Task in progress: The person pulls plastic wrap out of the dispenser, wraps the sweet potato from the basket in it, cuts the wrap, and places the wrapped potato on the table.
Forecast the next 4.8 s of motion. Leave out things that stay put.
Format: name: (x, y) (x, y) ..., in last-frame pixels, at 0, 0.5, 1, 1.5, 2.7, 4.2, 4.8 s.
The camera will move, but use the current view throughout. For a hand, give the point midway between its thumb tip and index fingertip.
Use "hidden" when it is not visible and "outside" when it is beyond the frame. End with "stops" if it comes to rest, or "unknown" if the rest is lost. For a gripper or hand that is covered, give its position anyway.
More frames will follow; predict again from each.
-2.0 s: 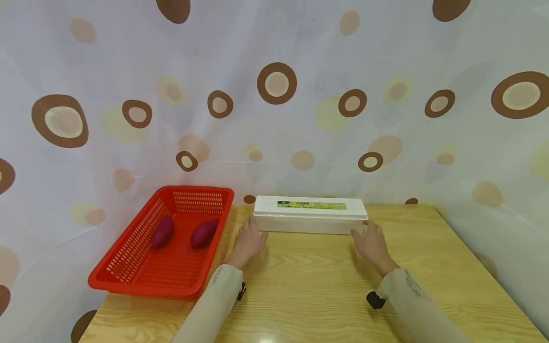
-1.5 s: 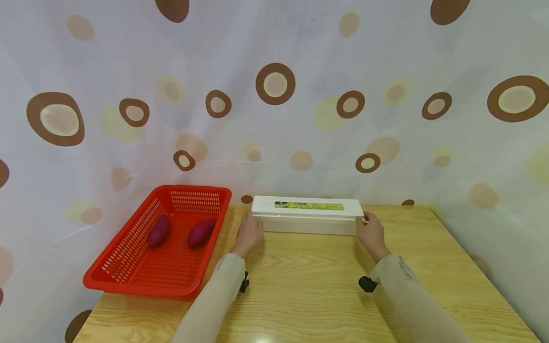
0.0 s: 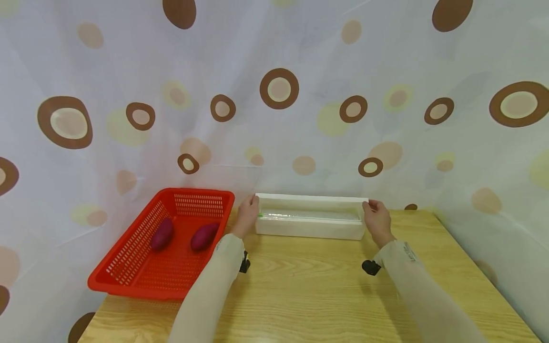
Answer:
left hand: (265, 195) (266, 194) (266, 195) (266, 197) (282, 216) (277, 211) (280, 201)
right hand: (369, 200) (367, 197) (364, 196) (360, 198) (348, 212) (352, 209) (351, 203)

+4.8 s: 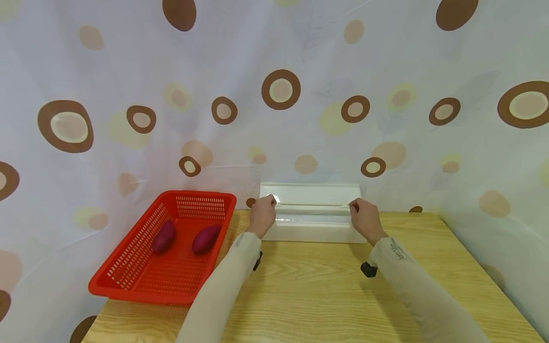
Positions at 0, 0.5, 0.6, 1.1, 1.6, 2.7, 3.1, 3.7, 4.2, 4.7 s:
clear plastic wrap sheet: (312, 210) (313, 207) (314, 206) (316, 202) (316, 197) (319, 187) (321, 185) (324, 182) (329, 196) (330, 245)
left hand: (282, 203) (285, 196) (285, 194) (286, 185) (287, 177) (288, 157) (288, 150) (287, 144) (286, 174) (281, 250)
right hand: (354, 204) (353, 198) (353, 197) (356, 189) (358, 179) (368, 160) (373, 154) (383, 148) (402, 174) (402, 237)

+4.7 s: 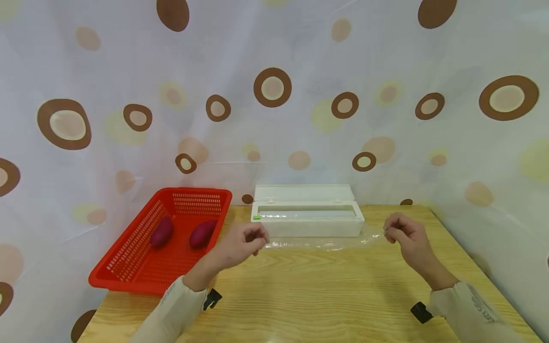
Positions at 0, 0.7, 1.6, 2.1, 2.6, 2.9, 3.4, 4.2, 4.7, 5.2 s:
clear plastic wrap sheet: (321, 235) (315, 265) (313, 267) stops
purple sweet potato: (202, 233) (202, 233) (202, 233) (202, 233) (202, 233) (202, 233) (202, 233) (200, 230) (198, 222) (197, 195)
left hand: (273, 240) (276, 295) (270, 303) (275, 289) (245, 206) (225, 199) (220, 214) (216, 228) (215, 221) (214, 191)
right hand: (388, 226) (369, 286) (361, 302) stops

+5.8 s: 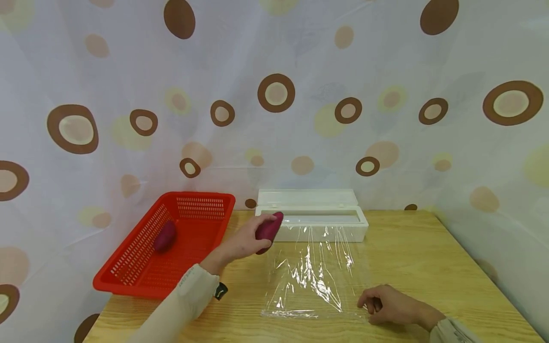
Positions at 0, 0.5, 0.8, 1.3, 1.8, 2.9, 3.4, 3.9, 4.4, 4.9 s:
clear plastic wrap sheet: (315, 272) (315, 272) (315, 272) (315, 272) (316, 268) (313, 261) (312, 257) stops
purple sweet potato: (269, 231) (312, 271) (323, 284) (326, 293) (328, 295) (325, 291) (322, 283) stops
left hand: (280, 228) (320, 271) (329, 285) (331, 292) (330, 294) (332, 286) (324, 279) (324, 274) (321, 273) (319, 268)
right hand: (366, 308) (366, 308) (368, 309) (369, 311) (367, 307) (359, 278) (349, 272) (339, 270) (339, 270) (333, 270)

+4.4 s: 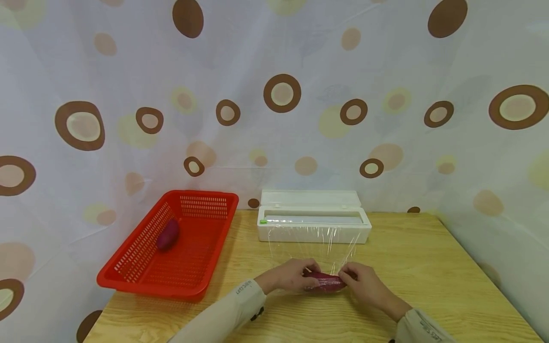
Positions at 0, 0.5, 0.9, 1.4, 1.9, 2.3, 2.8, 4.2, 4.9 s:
clear plastic wrap sheet: (316, 255) (316, 254) (317, 253) (316, 252) (315, 251) (316, 250) (316, 248) (316, 242) (315, 237)
purple sweet potato: (324, 282) (324, 280) (322, 278) (322, 275) (320, 274) (320, 272) (319, 268) (319, 257) (317, 247)
left hand: (324, 274) (322, 269) (318, 267) (317, 264) (310, 262) (308, 261) (309, 262) (310, 253) (309, 245)
right hand: (342, 271) (336, 271) (335, 268) (335, 266) (339, 262) (338, 261) (339, 257) (336, 250) (333, 244)

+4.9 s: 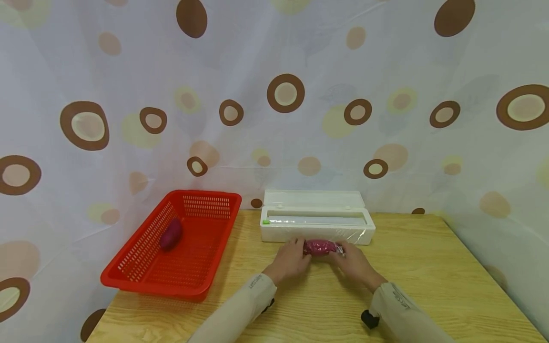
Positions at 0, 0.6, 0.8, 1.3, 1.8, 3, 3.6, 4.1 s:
clear plastic wrap sheet: (318, 238) (319, 236) (319, 237) (319, 239) (318, 240) (298, 244) (291, 247) (288, 250)
purple sweet potato: (320, 248) (320, 241) (319, 242) (319, 249) (319, 250) (303, 249) stops
left hand: (312, 246) (311, 239) (311, 240) (309, 246) (311, 245) (280, 234) (279, 230) (277, 230)
right hand: (336, 245) (336, 236) (338, 238) (336, 246) (336, 248) (312, 227) (289, 219) (278, 217)

